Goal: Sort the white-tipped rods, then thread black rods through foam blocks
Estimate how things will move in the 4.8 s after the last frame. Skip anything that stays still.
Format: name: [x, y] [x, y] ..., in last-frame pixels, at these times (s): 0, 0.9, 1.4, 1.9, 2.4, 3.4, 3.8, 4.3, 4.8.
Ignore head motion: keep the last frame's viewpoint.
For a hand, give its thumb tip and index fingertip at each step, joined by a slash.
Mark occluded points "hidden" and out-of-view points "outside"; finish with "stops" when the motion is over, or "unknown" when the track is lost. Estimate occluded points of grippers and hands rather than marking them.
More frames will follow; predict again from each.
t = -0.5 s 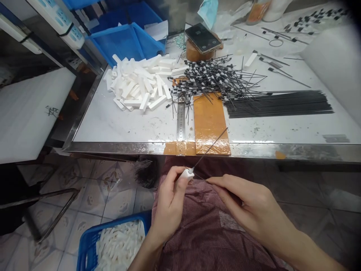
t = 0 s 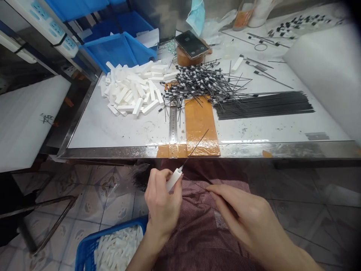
white foam block: [174, 179] [159, 177] [170, 181] [180, 186] [185, 188] [173, 179] [171, 182] [177, 180] [171, 183]
white-tipped black rod: [194, 149] hidden hidden hidden hidden hidden hidden hidden [170, 204]
thin black rod: [206, 190] [212, 161] [202, 182] [206, 186] [202, 189] [207, 170] [202, 180] [190, 179] [169, 141]
left hand: [175, 175]/[172, 176] [161, 175]/[153, 169] [172, 184]/[175, 177] [171, 189]/[183, 181] [174, 192]/[185, 185] [174, 183]/[177, 176] [174, 185]/[176, 178] [173, 187]/[179, 178] [172, 169]/[174, 174]
right hand: [218, 195]/[208, 193] [217, 162]/[227, 173] [209, 185]/[213, 187] [216, 188]/[224, 195] [213, 188]/[225, 203] [214, 171]/[215, 175] [211, 183]/[213, 185] [201, 171]/[207, 181] [184, 153]/[169, 143]

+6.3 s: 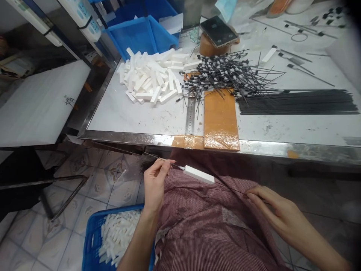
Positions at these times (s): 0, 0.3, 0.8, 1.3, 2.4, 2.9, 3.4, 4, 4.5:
white foam block: [199, 175] [201, 178] [203, 178] [196, 174] [217, 148] outside outside stops
white-tipped black rod: [165, 160] [165, 162] [168, 162] [161, 163] [174, 121] outside hidden hidden hidden
thin black rod: [236, 190] [236, 193] [241, 193] [235, 185] [273, 168] outside hidden hidden hidden
white foam block: hidden hidden hidden hidden hidden hidden hidden [175, 174] [188, 175]
white-tipped black rod: hidden hidden hidden hidden hidden hidden hidden [207, 69] [243, 160]
left hand: [170, 160]/[175, 163] [172, 163]/[177, 165] [175, 163]/[180, 164] [166, 163]/[171, 163] [151, 113]/[153, 112] unknown
right hand: [250, 197]/[245, 198] [250, 200]/[246, 197] [253, 200]/[250, 199] [270, 190]/[292, 218] unknown

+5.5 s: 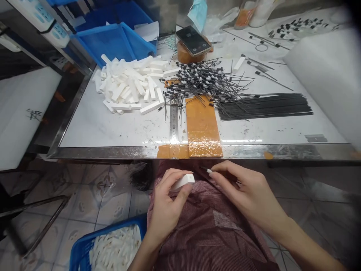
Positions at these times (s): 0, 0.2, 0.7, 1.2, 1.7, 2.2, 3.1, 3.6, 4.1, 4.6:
white foam block: [184, 181] [185, 182] [186, 193] [172, 180] [154, 176] [166, 183] [180, 180] [179, 181] [181, 180] [193, 188]
white-tipped black rod: [211, 172] [205, 181] [201, 193] [191, 187] hidden hidden hidden hidden hidden hidden
thin black rod: hidden hidden hidden hidden [264, 115] [279, 112] [217, 156] [213, 169] [211, 181] [209, 189]
left hand: [190, 183]/[193, 176] [190, 184]/[194, 176] [184, 195]/[196, 186] [174, 184]/[183, 177] [163, 186]/[162, 193] [165, 188]/[167, 176] [184, 183]/[187, 178] [184, 181]/[187, 176] [181, 183]/[188, 175] [183, 191]/[198, 181]
right hand: [213, 172]/[213, 176] [211, 182]/[209, 183] [218, 191]/[219, 206] [263, 122]/[256, 122] [262, 113]/[258, 117] [290, 116]/[293, 124] [225, 159]/[230, 171] [220, 172]/[222, 176] [222, 182]/[226, 187] [219, 187]/[231, 200]

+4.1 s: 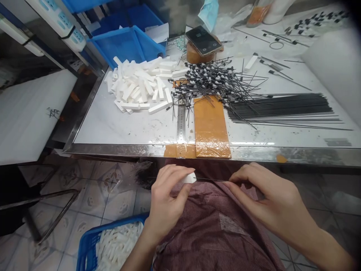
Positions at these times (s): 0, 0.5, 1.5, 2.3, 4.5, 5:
white foam block: [188, 178] [204, 186] [177, 173] [190, 183] [194, 186] [201, 187]
white-tipped black rod: hidden hidden [178, 195] [153, 169] [157, 176] [162, 175]
thin black rod: [220, 181] [217, 189] [180, 133] [228, 197] [233, 191] [242, 196]
left hand: [189, 181]/[196, 173] [191, 189]/[207, 180] [182, 157]/[185, 163] [158, 176]/[168, 175] [161, 175]/[166, 176] [166, 175]/[171, 175]
right hand: [231, 182]/[235, 188] [228, 187]/[241, 201] [189, 153]/[177, 143] [243, 201]/[242, 206] [274, 192]/[276, 206] [260, 203]/[260, 193]

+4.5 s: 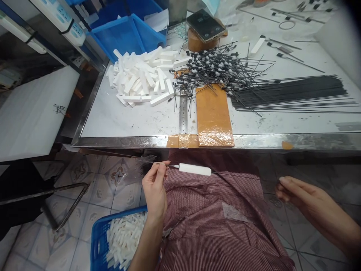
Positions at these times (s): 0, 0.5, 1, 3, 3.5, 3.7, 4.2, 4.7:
white foam block: [195, 170] [203, 171] [208, 181] outside outside outside hidden hidden
white-tipped black rod: [160, 164] [165, 163] [167, 163] outside hidden hidden hidden hidden
thin black rod: [235, 176] [243, 180] [241, 195] outside hidden hidden hidden hidden
white foam block: hidden hidden hidden hidden hidden hidden [175, 166] [186, 173]
white-tipped black rod: hidden hidden hidden hidden hidden [221, 73] [223, 144] [232, 152]
left hand: [164, 163]/[168, 164] [169, 163]/[173, 163] [187, 169]/[186, 168] unknown
right hand: [278, 178]/[280, 192] [263, 189]/[263, 181] [222, 183]/[215, 187] outside [297, 79]/[290, 83] [225, 70]/[226, 78] [259, 154]/[266, 162] [232, 152]/[235, 159]

